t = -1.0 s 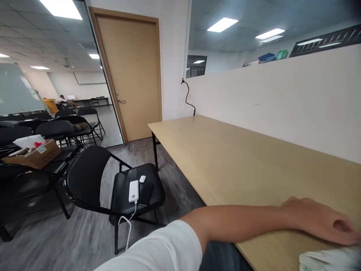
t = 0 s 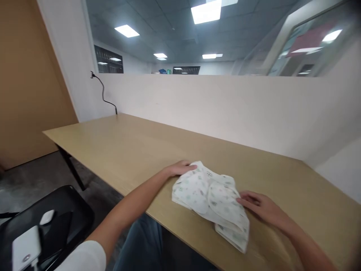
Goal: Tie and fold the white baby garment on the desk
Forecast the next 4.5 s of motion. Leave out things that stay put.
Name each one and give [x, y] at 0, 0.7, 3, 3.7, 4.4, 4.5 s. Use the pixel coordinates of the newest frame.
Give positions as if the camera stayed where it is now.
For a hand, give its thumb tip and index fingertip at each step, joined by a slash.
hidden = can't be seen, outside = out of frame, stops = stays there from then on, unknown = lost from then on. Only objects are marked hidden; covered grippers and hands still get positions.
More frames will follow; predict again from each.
white patterned baby garment: [211, 198] [218, 192] [205, 182] stops
left hand: [199, 167]/[198, 172] [197, 171]/[202, 164] [178, 158]/[175, 157] [185, 164]/[183, 162] stops
right hand: [237, 199]/[243, 201] [253, 195]/[251, 183] [273, 200]/[270, 197] [261, 196]/[257, 194] stops

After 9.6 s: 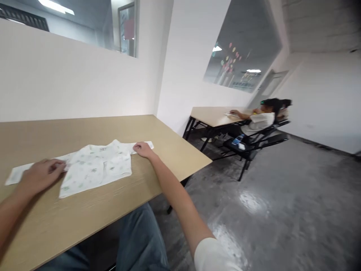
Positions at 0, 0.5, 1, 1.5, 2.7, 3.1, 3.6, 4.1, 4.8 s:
white patterned baby garment: [99, 166] [102, 165] [100, 165] [100, 168] [104, 169] [100, 172] [105, 169] [105, 169] [108, 167]
left hand: [66, 164]/[64, 164] [57, 166]/[55, 168] [57, 165]/[57, 167] [61, 163]/[61, 164] [91, 186]/[86, 188] [86, 193]/[83, 197] [70, 166]/[69, 161] [93, 171]/[91, 160] [87, 163]/[83, 155]
right hand: [135, 149]/[134, 149] [136, 149]/[135, 149] [111, 168]/[112, 170] [109, 183]/[115, 181] [124, 151]/[129, 155] [125, 152]/[130, 156] [133, 147]/[135, 150] [107, 169]/[108, 158] [125, 152]/[128, 144]

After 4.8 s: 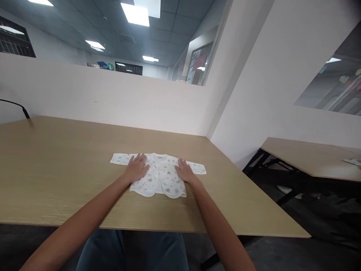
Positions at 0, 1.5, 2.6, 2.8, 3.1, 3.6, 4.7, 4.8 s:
left hand: [147, 164]/[146, 156] [157, 164]/[157, 164] [159, 164]/[159, 166] [157, 164]/[158, 166] [157, 165]/[159, 164] [157, 172]/[157, 172] stops
right hand: [176, 165]/[178, 159] [164, 163]/[160, 162] [162, 165]/[161, 166] [162, 165]/[162, 165] [162, 165]/[161, 164] [162, 172]/[162, 173] stops

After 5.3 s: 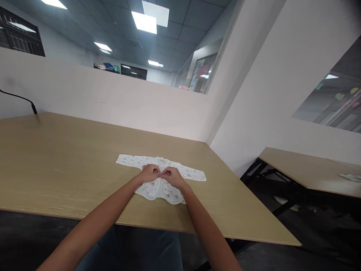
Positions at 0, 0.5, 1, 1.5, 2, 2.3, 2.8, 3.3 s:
left hand: [161, 173]/[160, 175] [158, 175]/[158, 176] [158, 178]/[158, 179] [159, 186]/[157, 185] stops
right hand: [161, 176]/[162, 175] [162, 174]/[162, 175] [163, 177]/[166, 178] [165, 183]/[164, 184] [163, 185]/[162, 185] stops

